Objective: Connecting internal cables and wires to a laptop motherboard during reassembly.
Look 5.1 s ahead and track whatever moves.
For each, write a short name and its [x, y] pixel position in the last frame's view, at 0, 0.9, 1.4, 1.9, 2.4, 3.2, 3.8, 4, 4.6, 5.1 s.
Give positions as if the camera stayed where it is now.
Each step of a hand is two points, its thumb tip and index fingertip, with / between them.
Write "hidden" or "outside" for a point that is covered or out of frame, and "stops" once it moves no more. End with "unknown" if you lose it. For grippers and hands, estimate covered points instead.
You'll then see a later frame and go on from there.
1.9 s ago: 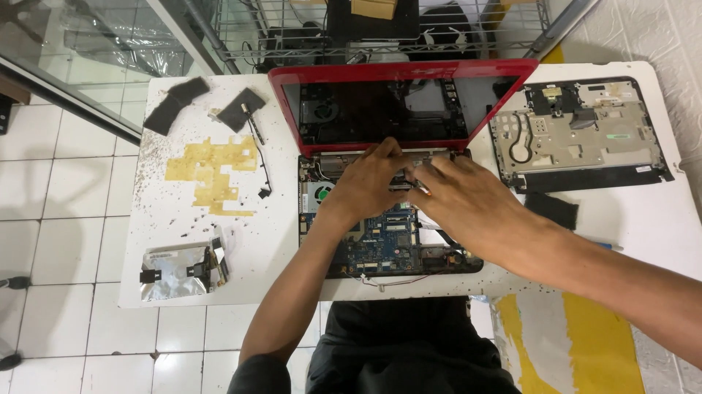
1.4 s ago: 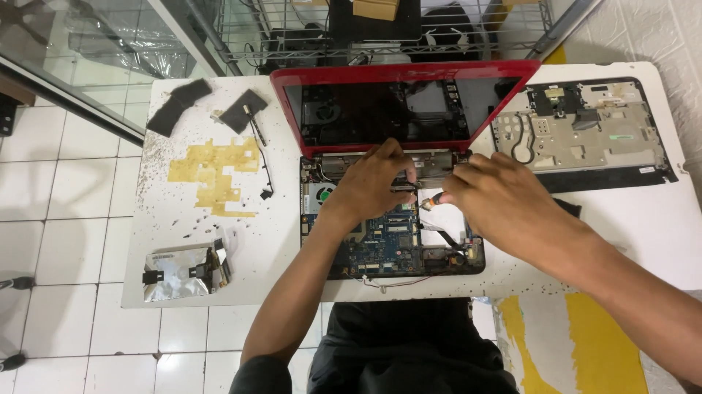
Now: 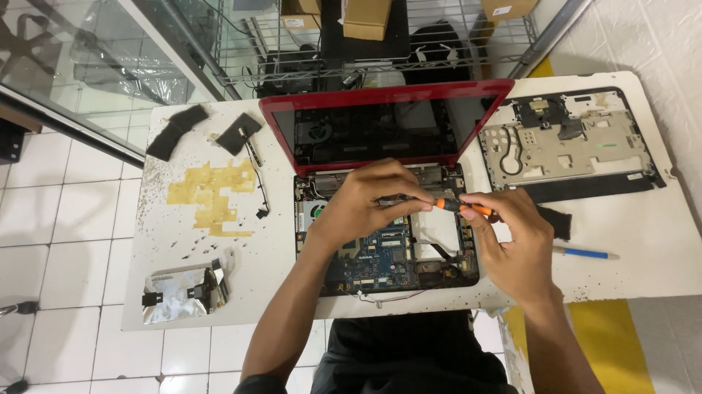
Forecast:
orange and black screwdriver: [461, 207] [454, 213] [455, 213] [455, 214] [455, 214] [454, 216] stops
left hand: [432, 208]/[434, 202] [422, 211]/[428, 207] [421, 214]/[427, 208] [420, 219]/[427, 210] [420, 218]/[425, 212] [418, 219]/[420, 214] stops
right hand: [467, 207]/[462, 197] [447, 223]/[454, 204] [448, 220]/[453, 204] [450, 221]/[454, 206] [450, 222]/[454, 207] [449, 223]/[451, 208] [448, 223]/[449, 208] stops

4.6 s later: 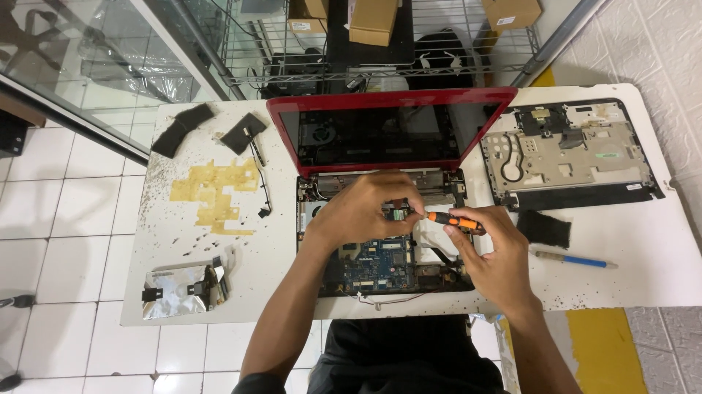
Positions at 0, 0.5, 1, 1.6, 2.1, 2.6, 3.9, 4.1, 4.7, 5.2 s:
orange and black screwdriver: [453, 221] [452, 220] [451, 220] [449, 220] [447, 222] [449, 223] [452, 222] [457, 230] [426, 247] [352, 271]
left hand: [420, 221]/[422, 216] [418, 220]/[422, 215] [418, 221]/[422, 213] [420, 219]/[421, 213] [420, 210]/[417, 209] [421, 212]/[418, 211] [422, 211]/[421, 210] [418, 206]/[417, 207] [187, 267]/[188, 256] [187, 273]/[173, 258]
right hand: [449, 226]/[451, 213] [445, 226]/[449, 212] [447, 225]/[449, 214] [445, 226]/[448, 214] [443, 226]/[447, 216] [444, 227]/[448, 216] [446, 227]/[450, 215] [448, 231]/[452, 222] [419, 251]/[414, 245] [348, 282]/[340, 271]

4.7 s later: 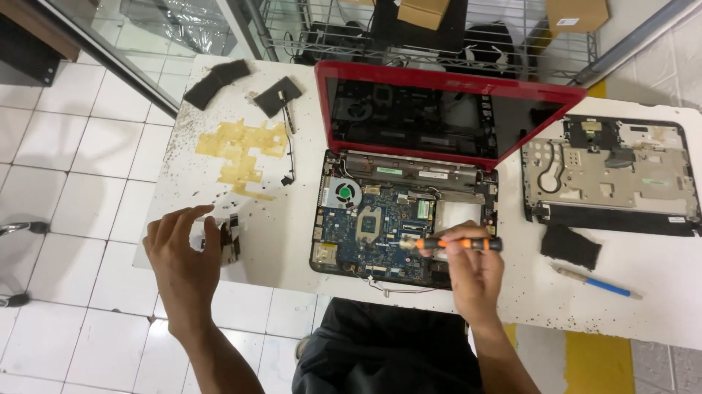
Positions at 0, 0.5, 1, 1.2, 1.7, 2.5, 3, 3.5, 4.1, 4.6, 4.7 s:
orange and black screwdriver: [456, 243] [377, 254] [348, 266] [312, 273] [299, 279] [309, 278] [314, 273] [323, 273] [317, 281] stops
left hand: [209, 221]/[211, 210] [207, 227]/[196, 209] [232, 245]/[217, 236] [226, 253]/[213, 244] [225, 256]/[208, 238] [222, 218]/[217, 210] [228, 207]/[225, 203] [236, 200]/[230, 201] [163, 223]/[165, 224] [175, 224]/[181, 227] [192, 220]/[199, 223]
right hand: [448, 246]/[444, 239] [371, 265]/[364, 252] [343, 271]/[340, 260] [308, 280]/[304, 265] [292, 284]/[291, 271] [303, 280]/[299, 271] [303, 275]/[302, 266] [315, 279]/[313, 269] [307, 280]/[304, 271] stops

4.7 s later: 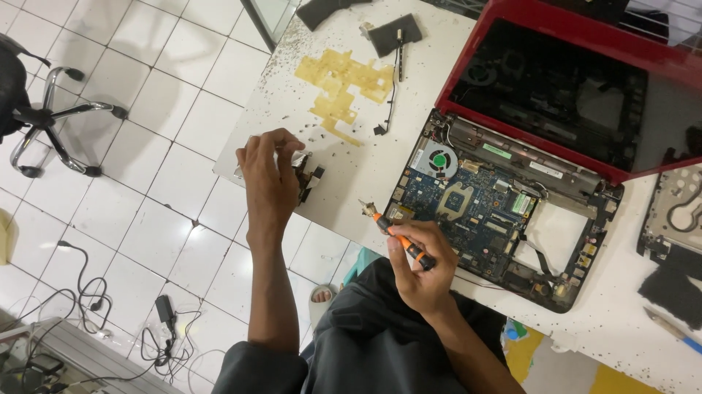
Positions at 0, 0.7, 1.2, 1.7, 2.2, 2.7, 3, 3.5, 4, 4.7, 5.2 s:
orange and black screwdriver: [403, 240] [407, 240] [414, 243] [551, 270] [520, 253] [448, 223] [454, 223] [465, 223] [462, 216] [473, 213] [472, 215]
tiny screw: hidden hidden hidden [485, 194] [463, 192] [388, 170] hidden hidden hidden hidden hidden
left hand: [293, 142]/[299, 147] [359, 128]/[355, 128] [359, 125]/[357, 131] [482, 191]/[486, 196] [452, 192]/[458, 193] [382, 172]/[389, 170] [387, 170]/[394, 170] [390, 170]/[396, 172] [386, 170]/[392, 171] [378, 168]/[382, 170] [373, 171]/[373, 173]
right hand: [394, 238]/[395, 229] [398, 238]/[399, 229] [403, 239]/[401, 230] [540, 267]/[536, 256] [507, 247]/[513, 240] [440, 223]/[436, 213] [445, 221]/[441, 209] [453, 222]/[456, 210] [453, 216]/[455, 204] [466, 215]/[467, 201] [465, 214]/[466, 201]

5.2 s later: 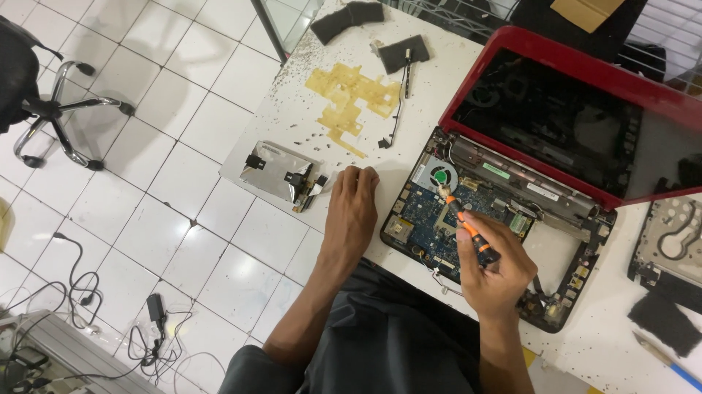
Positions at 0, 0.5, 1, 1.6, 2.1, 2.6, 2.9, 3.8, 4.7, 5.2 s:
orange and black screwdriver: [468, 228] [490, 240] [572, 320] [611, 348] [623, 356] [620, 344] [619, 345] [637, 351] [673, 348] [700, 374]
tiny screw: hidden [389, 185] [504, 252] [544, 272] [556, 281] [560, 281] [565, 287] [578, 297] [533, 242] [533, 246]
left hand: [375, 180]/[375, 182] [384, 185]/[388, 187] [489, 244]/[498, 243] [538, 264]/[541, 266] [551, 273]/[555, 275] [552, 273]/[556, 269] [552, 278]/[562, 272] [572, 295]/[577, 283] [527, 241]/[535, 235] [521, 246]/[532, 240]
right hand: [462, 227]/[464, 214] [481, 244]/[481, 227] [574, 324]/[567, 303] [617, 360]/[609, 333] [628, 365]/[619, 344] [620, 348]/[616, 333] [620, 351]/[615, 336] [642, 360]/[631, 342] [697, 360]/[666, 342] outside/[697, 366]

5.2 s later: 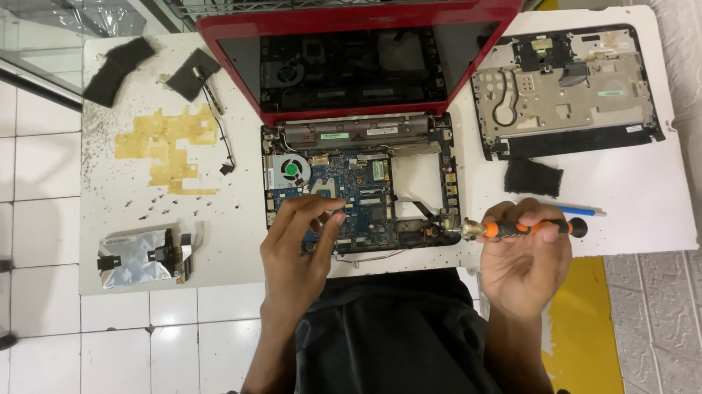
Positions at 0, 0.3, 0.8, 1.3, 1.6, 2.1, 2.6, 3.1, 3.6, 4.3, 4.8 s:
orange and black screwdriver: [531, 228] [510, 221] [479, 215] [500, 213] [504, 215] [501, 231] [486, 235] [482, 245] [477, 246] [489, 240] [532, 310]
tiny screw: [348, 207] hidden hidden hidden hidden hidden [385, 242] [385, 246] [383, 245] [409, 229] [423, 270]
left hand: [341, 213]/[342, 204] [357, 241]/[358, 227] [356, 260]/[360, 248] [229, 208]/[225, 204] [231, 201]/[234, 199] [360, 232]/[346, 222] [373, 249]/[346, 223] [369, 255]/[347, 245] [372, 254]/[347, 241] [311, 215]/[295, 210] [222, 212]/[216, 209]
right hand: [555, 227]/[527, 222] [527, 219]/[502, 217] [498, 214]/[481, 212] [519, 213]/[500, 210] [522, 213]/[500, 214] [519, 232]/[498, 232] [505, 236]/[482, 232] [500, 248]/[477, 240] [496, 250]/[473, 242] [502, 246]/[490, 235] [545, 329]/[536, 313]

